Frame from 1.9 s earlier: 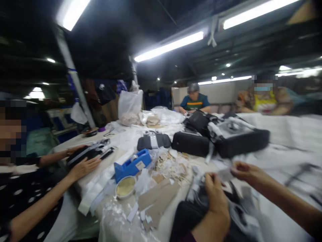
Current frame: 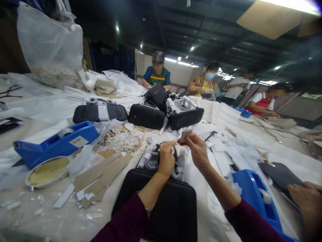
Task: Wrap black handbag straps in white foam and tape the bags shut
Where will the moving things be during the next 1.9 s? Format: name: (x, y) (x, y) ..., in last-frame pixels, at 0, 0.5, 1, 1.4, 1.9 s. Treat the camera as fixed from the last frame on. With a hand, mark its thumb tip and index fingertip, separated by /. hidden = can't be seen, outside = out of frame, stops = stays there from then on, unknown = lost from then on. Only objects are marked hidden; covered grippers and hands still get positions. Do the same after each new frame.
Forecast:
black handbag with wrapped straps: (160, 198) (157, 201) (151, 200) (157, 198) (156, 200)
left hand: (169, 152)/(177, 143) (171, 148)/(177, 141) (143, 162)/(150, 155) (157, 193)/(166, 185) (163, 177)/(171, 175)
right hand: (186, 138)/(184, 138) (189, 151)/(191, 148) (172, 202)/(165, 185) (170, 202)/(165, 186) (168, 208)/(160, 188)

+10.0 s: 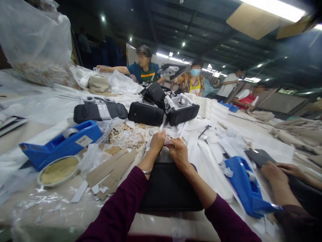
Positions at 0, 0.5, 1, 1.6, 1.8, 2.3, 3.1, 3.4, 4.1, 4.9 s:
translucent white wrapping strip: (168, 142) (163, 161) (166, 171) (166, 173) (167, 174) (169, 193) (171, 238) (167, 234) (165, 196) (166, 187)
left hand: (167, 131)/(167, 134) (167, 133)/(169, 143) unknown
right hand: (169, 144)/(167, 146) (165, 173)/(165, 176) (168, 191)/(167, 194) (164, 214)/(161, 198) (164, 218)/(162, 199) (201, 237)/(188, 222) outside outside (165, 179)/(162, 186) (168, 167)/(168, 168)

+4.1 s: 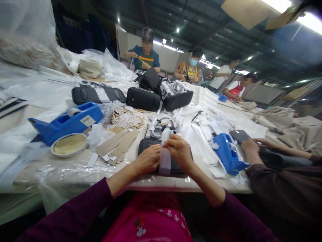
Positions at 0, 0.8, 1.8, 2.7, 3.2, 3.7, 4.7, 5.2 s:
translucent white wrapping strip: (165, 158) (166, 154) (166, 151) (168, 152) (166, 150) (169, 151) (167, 156) (167, 156)
right hand: (165, 145)/(163, 150) (166, 140)/(166, 141) (178, 130)/(171, 131) (173, 135)/(166, 137) (256, 130)/(254, 130) unknown

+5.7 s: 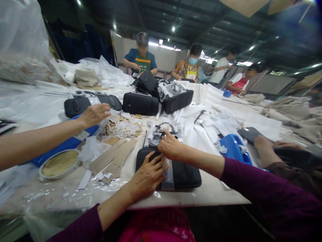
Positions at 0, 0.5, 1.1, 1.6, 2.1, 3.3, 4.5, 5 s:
black handbag with wrapped straps: (168, 165) (168, 165) (168, 165) (170, 162) (171, 163) (172, 161) (173, 159) (163, 154)
translucent white wrapping strip: (168, 170) (168, 169) (168, 164) (168, 162) (169, 163) (167, 161) (166, 157) (164, 158)
left hand: (166, 177)/(172, 168) (166, 177)/(172, 165) (162, 172)/(172, 164) (145, 160)/(139, 152) (151, 161)/(146, 158) (150, 156)/(141, 146) (152, 152)/(144, 143) (142, 155)/(134, 139)
right hand: (161, 150)/(164, 152) (164, 151)/(165, 144) (178, 127)/(175, 123) (196, 164)/(191, 158) (194, 162)/(186, 161) (197, 171)/(195, 154) (200, 162)/(186, 151) (192, 147)/(188, 142)

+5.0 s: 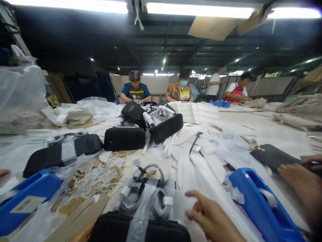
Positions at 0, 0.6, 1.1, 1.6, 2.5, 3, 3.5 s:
black handbag with wrapped straps: (141, 225) outside outside (131, 241) outside stops
white foam tube: hidden (178, 152) outside outside outside outside hidden
left hand: outside/(104, 197) outside/(110, 217) outside/(114, 214) outside/(113, 210) stops
right hand: (182, 210)/(179, 196) (179, 147)/(179, 145) outside outside outside outside unknown

